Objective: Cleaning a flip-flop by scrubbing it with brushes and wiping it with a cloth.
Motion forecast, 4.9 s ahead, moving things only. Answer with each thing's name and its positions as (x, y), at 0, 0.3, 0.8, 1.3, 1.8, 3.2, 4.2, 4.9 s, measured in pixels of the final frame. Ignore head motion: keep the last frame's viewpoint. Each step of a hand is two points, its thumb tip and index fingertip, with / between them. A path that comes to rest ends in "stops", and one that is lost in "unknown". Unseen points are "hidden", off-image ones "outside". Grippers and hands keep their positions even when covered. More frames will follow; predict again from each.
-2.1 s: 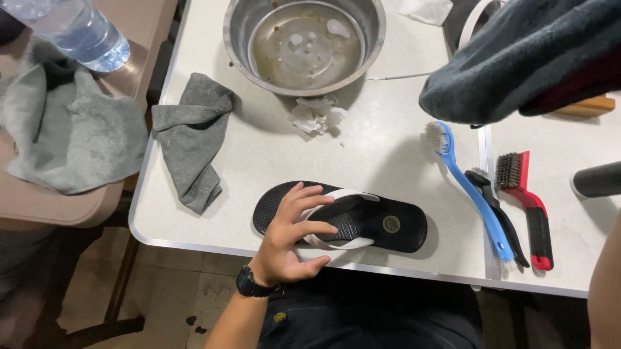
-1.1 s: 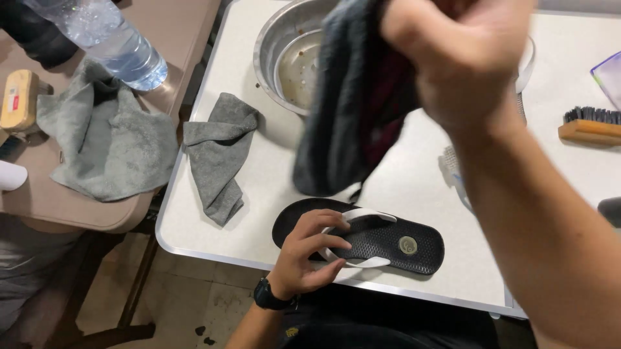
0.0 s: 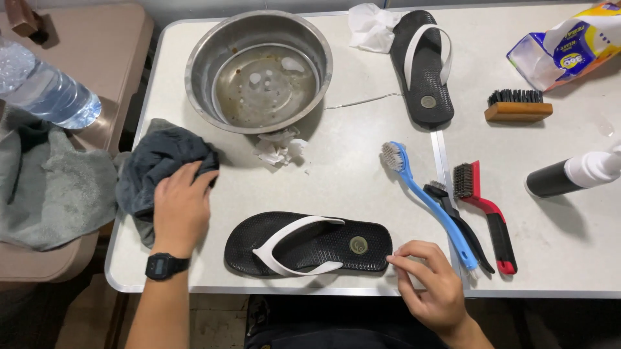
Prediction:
black flip-flop with white straps: (309, 244) (309, 244) (312, 244) (312, 243) (315, 223) (334, 215) (339, 225) (342, 209)
black foam pump bottle with white top: (572, 174) (572, 174) (572, 174) (572, 174) (572, 174) (572, 174) (572, 174) (470, 214)
left hand: (207, 190)/(216, 173) (247, 231)/(245, 199) (306, 268)/(290, 258) (294, 258)/(301, 229) (289, 218)/(311, 222) (337, 252)/(308, 223) (307, 278)/(279, 231) (335, 234)/(324, 231)
right hand: (399, 265)/(390, 258) (438, 269)/(433, 263) (502, 240)/(515, 215) (494, 236)/(516, 207) (492, 235)/(508, 211) (492, 234)/(510, 215) (527, 233)/(550, 215) unknown

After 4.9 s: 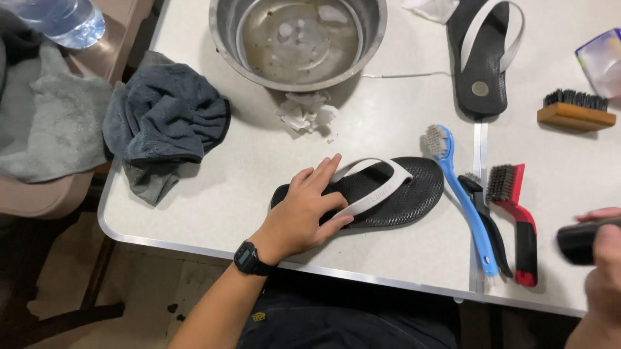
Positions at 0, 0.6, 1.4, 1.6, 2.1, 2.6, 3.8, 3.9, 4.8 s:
black foam pump bottle with white top: (480, 226) (382, 250) (376, 249) (390, 241) (444, 239) (615, 207) (574, 213) stops
blue long-handled brush: (463, 199) (463, 199) (463, 199) (463, 199) (463, 199) (463, 199) (473, 125) (422, 92) (349, 63)
left hand: (350, 222)/(337, 216) (340, 214)/(328, 213) stops

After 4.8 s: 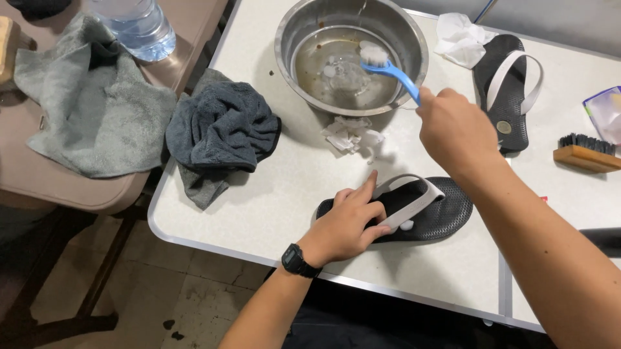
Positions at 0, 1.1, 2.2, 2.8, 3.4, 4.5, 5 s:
blue long-handled brush: (413, 91) (440, 251) (433, 267) (442, 270) (440, 270) (453, 256) (451, 258)
right hand: (427, 98)/(428, 88) (438, 294)/(441, 253) (428, 310)/(433, 268) (441, 312)/(444, 271) (443, 313)/(446, 273) (444, 302)/(450, 261) (440, 307)/(446, 265)

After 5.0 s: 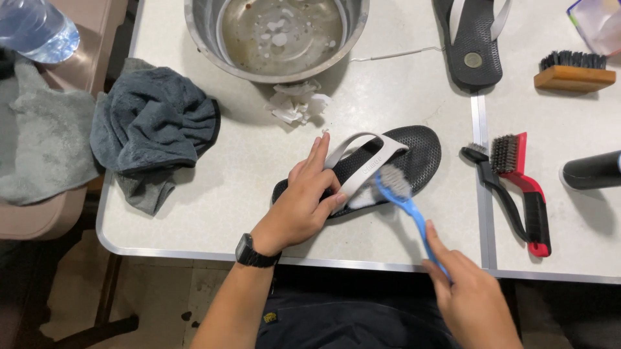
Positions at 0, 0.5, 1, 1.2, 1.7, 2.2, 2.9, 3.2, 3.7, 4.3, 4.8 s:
blue long-handled brush: (420, 223) (426, 234) (419, 214) (401, 188) (402, 199) (417, 207) (423, 206) (444, 228) (411, 240) (414, 244) (414, 236)
right hand: (422, 272)/(423, 229) (436, 281)/(433, 236) (429, 261)/(428, 215) (410, 232)/(407, 186) (413, 245)/(408, 197) (427, 254)/(422, 206) (435, 255)/(431, 208) (455, 282)/(449, 233) (428, 284)/(426, 241) (420, 281)/(423, 244) (416, 282)/(416, 246)

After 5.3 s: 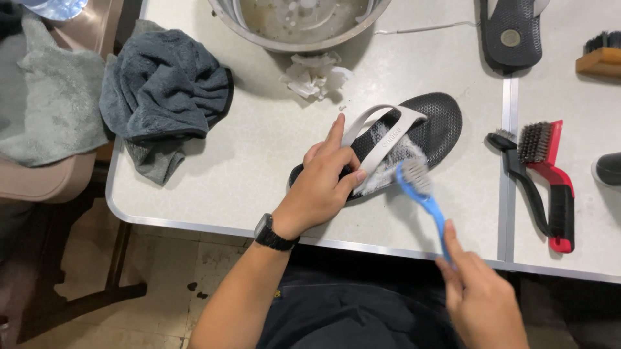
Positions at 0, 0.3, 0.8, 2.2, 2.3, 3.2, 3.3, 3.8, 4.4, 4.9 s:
black flip-flop with white straps: (378, 149) (382, 152) (383, 154) (382, 157) (382, 157) (380, 157) (381, 158) (384, 175) (399, 179) (397, 179)
blue long-handled brush: (440, 220) (450, 221) (435, 219) (423, 206) (424, 202) (451, 199) (430, 209) (506, 204) (419, 196) (419, 204)
left hand: (362, 175)/(351, 182) (363, 176)/(352, 184) (362, 177)/(352, 184) (314, 160)/(310, 151) (299, 173)/(292, 153) (338, 209)/(345, 179) (340, 211)/(347, 183) (382, 247)/(361, 214) (403, 273)/(385, 236) (403, 271)/(386, 237)
right hand: (435, 270)/(440, 231) (445, 266)/(451, 226) (440, 268)/(443, 224) (430, 252)/(429, 202) (432, 252)/(432, 202) (454, 250)/(454, 201) (446, 255)/(447, 205) (497, 269)/(509, 212) (435, 254)/(428, 199) (438, 257)/(426, 202)

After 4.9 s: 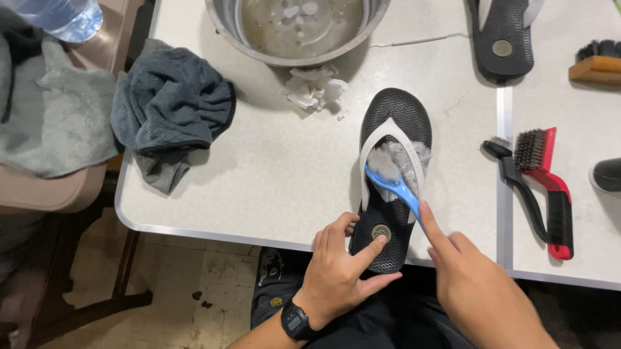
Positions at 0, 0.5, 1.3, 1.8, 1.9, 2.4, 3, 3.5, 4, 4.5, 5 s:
blue long-handled brush: (415, 207) (436, 229) (404, 202) (411, 197) (425, 206) (439, 210) (445, 220) (430, 214) (421, 200) (415, 190) (410, 175)
right hand: (435, 258)/(423, 204) (455, 284)/(441, 230) (440, 262)/(413, 202) (450, 258)/(422, 199) (471, 268)/(437, 207) (480, 259)/(447, 204) (499, 280)/(457, 214) (474, 272)/(437, 210) (465, 260)/(432, 199) (456, 253)/(423, 190) (448, 238)/(415, 176)

